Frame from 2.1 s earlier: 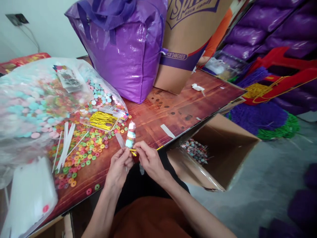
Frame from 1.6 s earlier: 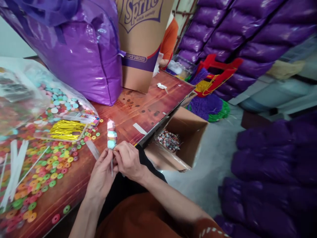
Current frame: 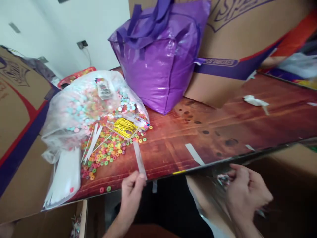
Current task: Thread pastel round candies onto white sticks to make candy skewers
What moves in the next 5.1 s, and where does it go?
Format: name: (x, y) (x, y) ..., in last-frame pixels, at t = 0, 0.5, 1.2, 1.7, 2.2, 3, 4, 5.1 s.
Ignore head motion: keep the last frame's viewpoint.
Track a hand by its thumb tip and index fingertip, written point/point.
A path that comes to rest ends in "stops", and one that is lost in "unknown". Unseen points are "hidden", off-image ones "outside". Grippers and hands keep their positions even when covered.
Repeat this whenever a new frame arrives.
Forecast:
clear tray of gold twist ties: (125, 128) (125, 128) (115, 132) (112, 145) (120, 140) (137, 150) (191, 110) (232, 185)
stack of printed clear wrappers: (139, 121) (139, 121) (139, 121) (136, 112) (123, 138) (139, 148) (191, 109) (231, 182)
left hand: (142, 172)/(142, 188) (112, 159)/(114, 159) (110, 140)/(107, 137) (108, 151)/(104, 148) (118, 150)/(115, 147) (134, 156)/(130, 152) (148, 163)/(147, 158) (151, 164)/(147, 159)
right hand: (238, 166)/(227, 165) (143, 123)/(141, 122) (136, 126)/(139, 122) (141, 119)/(140, 118) (126, 150)/(124, 141) (152, 157)/(148, 150) (206, 113)/(201, 116) (278, 216)/(262, 208)

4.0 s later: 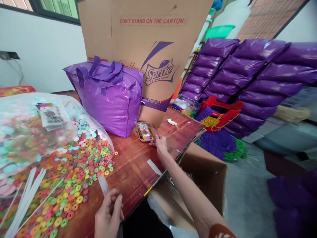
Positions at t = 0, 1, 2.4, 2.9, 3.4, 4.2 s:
clear tray of gold twist ties: (145, 132) (179, 184) hidden hidden hidden hidden
stack of printed clear wrappers: (145, 131) (178, 182) hidden hidden hidden hidden
right hand: (155, 134)/(152, 136) (202, 194)/(196, 192) unknown

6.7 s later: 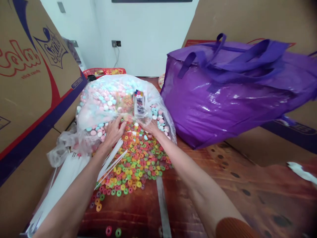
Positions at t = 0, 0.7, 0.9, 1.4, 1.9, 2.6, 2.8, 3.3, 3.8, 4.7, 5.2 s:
white skewer stick: (113, 165) (113, 165) (113, 165) (113, 165) (122, 167) (161, 168) (162, 168) (163, 168) (157, 171) (149, 165) (145, 182)
white round candy: hidden hidden hidden hidden hidden hidden (142, 140) (144, 150) (144, 155) (144, 165) (134, 162)
left hand: (125, 123)/(123, 117) (122, 140)/(124, 128) (110, 146)/(116, 140) (112, 169)/(114, 165) (111, 167)/(115, 167) (137, 134)/(140, 132) (142, 141)/(144, 138) (147, 148)/(146, 145) (148, 160)/(144, 149) (146, 168)/(145, 158) (136, 165)/(134, 157)
right hand: (137, 119)/(139, 119) (140, 130)/(139, 127) (139, 138)/(136, 136) (128, 156)/(122, 155) (136, 160)/(133, 164) (166, 176)/(160, 178) (167, 175)/(161, 177) (167, 176)/(160, 173) (160, 177)/(153, 170) (152, 173)/(145, 168) (151, 188)/(141, 176)

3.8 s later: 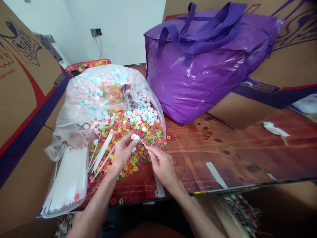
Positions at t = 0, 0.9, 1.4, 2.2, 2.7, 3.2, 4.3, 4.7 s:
white skewer stick: (144, 145) (136, 140) (134, 154) (156, 150) (155, 153) (149, 152) (142, 152) (143, 148)
white round candy: (135, 137) (135, 144) (126, 144) (156, 149) (153, 152) (147, 150) (142, 151) (143, 149)
red ring candy: hidden hidden hidden hidden (144, 143) (141, 143) (136, 142) (142, 146)
left hand: (138, 140)/(135, 132) (137, 146)/(136, 139) (128, 145)/(127, 140) (143, 146)/(148, 144) (142, 142)/(144, 140) (142, 144)/(141, 142) (136, 143)/(138, 141) (139, 149)/(144, 143)
right hand: (151, 152)/(144, 148) (143, 149)/(137, 147) (143, 161)/(134, 154) (161, 157)/(155, 153) (159, 160)/(153, 158) (154, 159)/(147, 157) (150, 161)/(143, 158) (146, 156)/(143, 162)

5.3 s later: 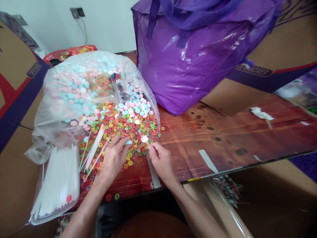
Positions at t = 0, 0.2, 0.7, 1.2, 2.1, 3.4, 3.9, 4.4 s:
white skewer stick: (146, 141) (149, 139) (151, 139) (148, 140) (148, 141) (136, 146) (151, 141) (144, 143)
white round candy: (145, 139) (148, 136) (150, 137) (147, 138) (147, 140) (136, 146) (152, 142) (146, 146)
blue round candy: hidden (133, 118) (133, 124) (134, 128) (136, 135) (133, 140) (148, 136) (142, 139)
red ring candy: hidden hidden hidden hidden hidden hidden (150, 139) (144, 143)
left hand: (130, 142)/(133, 138) (135, 125)/(140, 122) (137, 127)/(141, 126) (132, 131)/(137, 126) (135, 136)/(141, 131) (132, 145)/(135, 137) (139, 133)/(144, 129) (138, 130)/(135, 128)
right hand: (149, 145)/(148, 152) (152, 144)/(150, 151) (154, 145)/(153, 152) (152, 146)/(149, 152) (152, 148)/(149, 153) (140, 151)/(138, 158) (154, 145)/(153, 154) (150, 149)/(149, 158)

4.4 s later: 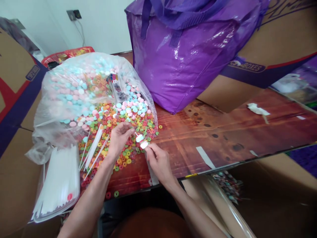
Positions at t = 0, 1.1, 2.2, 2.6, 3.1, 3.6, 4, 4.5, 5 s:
white skewer stick: (142, 142) (137, 142) (145, 137) (144, 138) (140, 142) (142, 143) (136, 150) (135, 149) (136, 151)
white round candy: (144, 145) (139, 146) (147, 139) (145, 139) (141, 145) (145, 146) (139, 153) (137, 152) (139, 154)
blue round candy: (140, 138) (137, 141) (143, 133) (141, 134) (137, 139) (139, 140) (133, 147) (132, 145) (134, 148)
red ring candy: (142, 141) hidden (145, 136) (143, 137) (139, 142) (142, 143) (136, 150) (135, 149) (136, 151)
small ring candy: (134, 130) (134, 138) hidden hidden hidden hidden hidden hidden hidden
left hand: (135, 129)/(133, 127) (137, 137)/(132, 134) (128, 138)/(129, 139) (130, 138)/(128, 140) (131, 139)/(133, 139) (132, 143)/(133, 139) (125, 140)/(124, 134) (127, 142)/(128, 136) (127, 141)/(126, 136)
right hand: (147, 147)/(147, 156) (143, 148)/(141, 154) (149, 142)/(148, 148) (148, 143)/(146, 149) (146, 147)/(142, 151) (148, 149)/(146, 154) (144, 157)/(141, 162) (140, 156)/(139, 163) (143, 158)/(141, 165)

